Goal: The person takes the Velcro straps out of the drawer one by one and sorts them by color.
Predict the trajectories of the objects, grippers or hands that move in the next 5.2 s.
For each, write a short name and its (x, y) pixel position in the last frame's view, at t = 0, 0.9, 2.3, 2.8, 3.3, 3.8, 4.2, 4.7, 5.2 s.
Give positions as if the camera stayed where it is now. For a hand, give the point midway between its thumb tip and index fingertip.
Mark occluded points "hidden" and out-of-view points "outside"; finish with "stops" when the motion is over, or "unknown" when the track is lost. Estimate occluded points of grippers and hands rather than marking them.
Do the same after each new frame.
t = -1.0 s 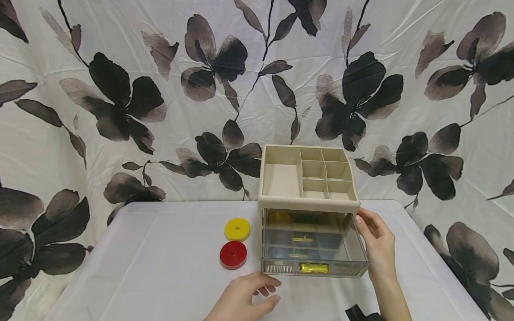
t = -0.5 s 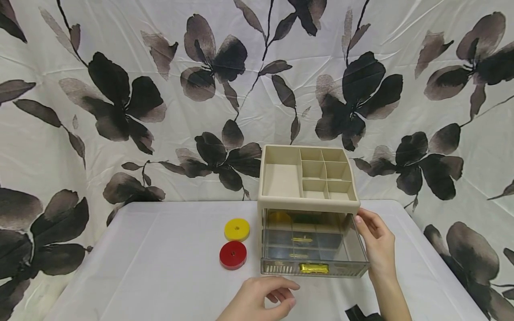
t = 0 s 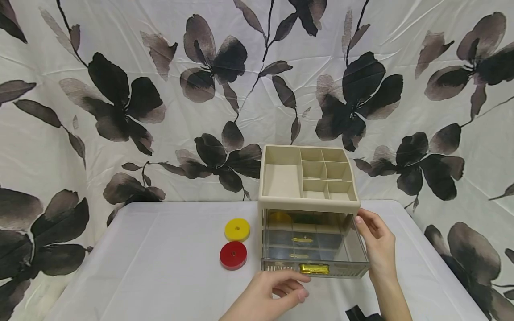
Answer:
clear top drawer with gold handle: (312, 245) (313, 245) (310, 236) (308, 230) (308, 226) (308, 223) (308, 221) stops
left hand: (300, 286) (306, 275) (302, 249) (300, 239) (301, 232) (300, 227) (300, 223) (299, 222) (298, 237)

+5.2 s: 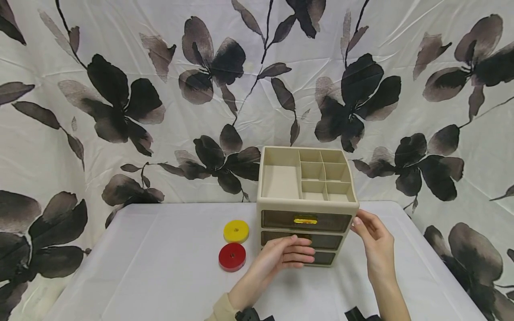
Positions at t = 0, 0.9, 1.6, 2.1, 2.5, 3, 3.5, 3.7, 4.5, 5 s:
clear middle drawer with gold handle: (303, 242) (303, 242) (300, 238) (301, 240) (302, 242) (302, 246) (303, 251) (303, 254) (304, 262) (304, 263)
left hand: (297, 239) (297, 243) (296, 238) (296, 239) (297, 243) (298, 252) (298, 264) (299, 269) (299, 291) (299, 292)

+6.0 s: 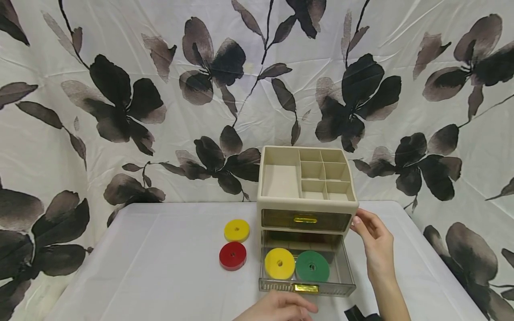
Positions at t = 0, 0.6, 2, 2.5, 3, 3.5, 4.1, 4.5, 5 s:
left hand: (303, 308) (306, 291) (312, 260) (308, 263) (308, 272) (307, 272) (309, 270) (310, 266) (308, 260)

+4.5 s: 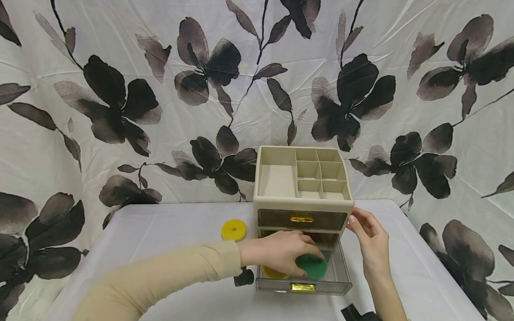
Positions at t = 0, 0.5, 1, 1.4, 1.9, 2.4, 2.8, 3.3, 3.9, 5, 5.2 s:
green Velcro roll: (310, 265) (309, 259) (304, 256) (294, 260) (272, 262) (248, 270) (233, 277) (228, 284) (222, 287) stops
left hand: (306, 265) (305, 259) (297, 259) (288, 264) (266, 266) (245, 273) (233, 280) (228, 287) (221, 290) stops

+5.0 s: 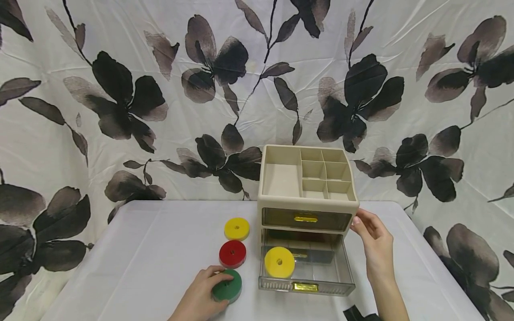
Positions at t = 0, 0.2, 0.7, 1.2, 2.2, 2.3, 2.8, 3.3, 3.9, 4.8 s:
left hand: (226, 290) (226, 290) (227, 291) (227, 276) (248, 247) (251, 247) (268, 247) (279, 253) (284, 265) (280, 267)

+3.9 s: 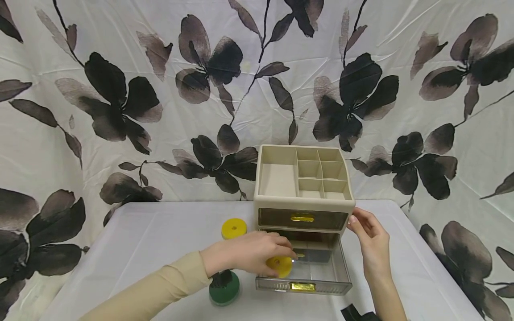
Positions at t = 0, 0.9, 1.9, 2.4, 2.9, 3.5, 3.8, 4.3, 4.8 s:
yellow Velcro roll: (278, 263) (279, 265) (282, 262) (282, 258) (280, 255) (262, 252) (250, 249) (233, 242) (217, 233)
left hand: (280, 266) (276, 268) (281, 265) (283, 261) (282, 259) (264, 254) (253, 250) (236, 242) (218, 230)

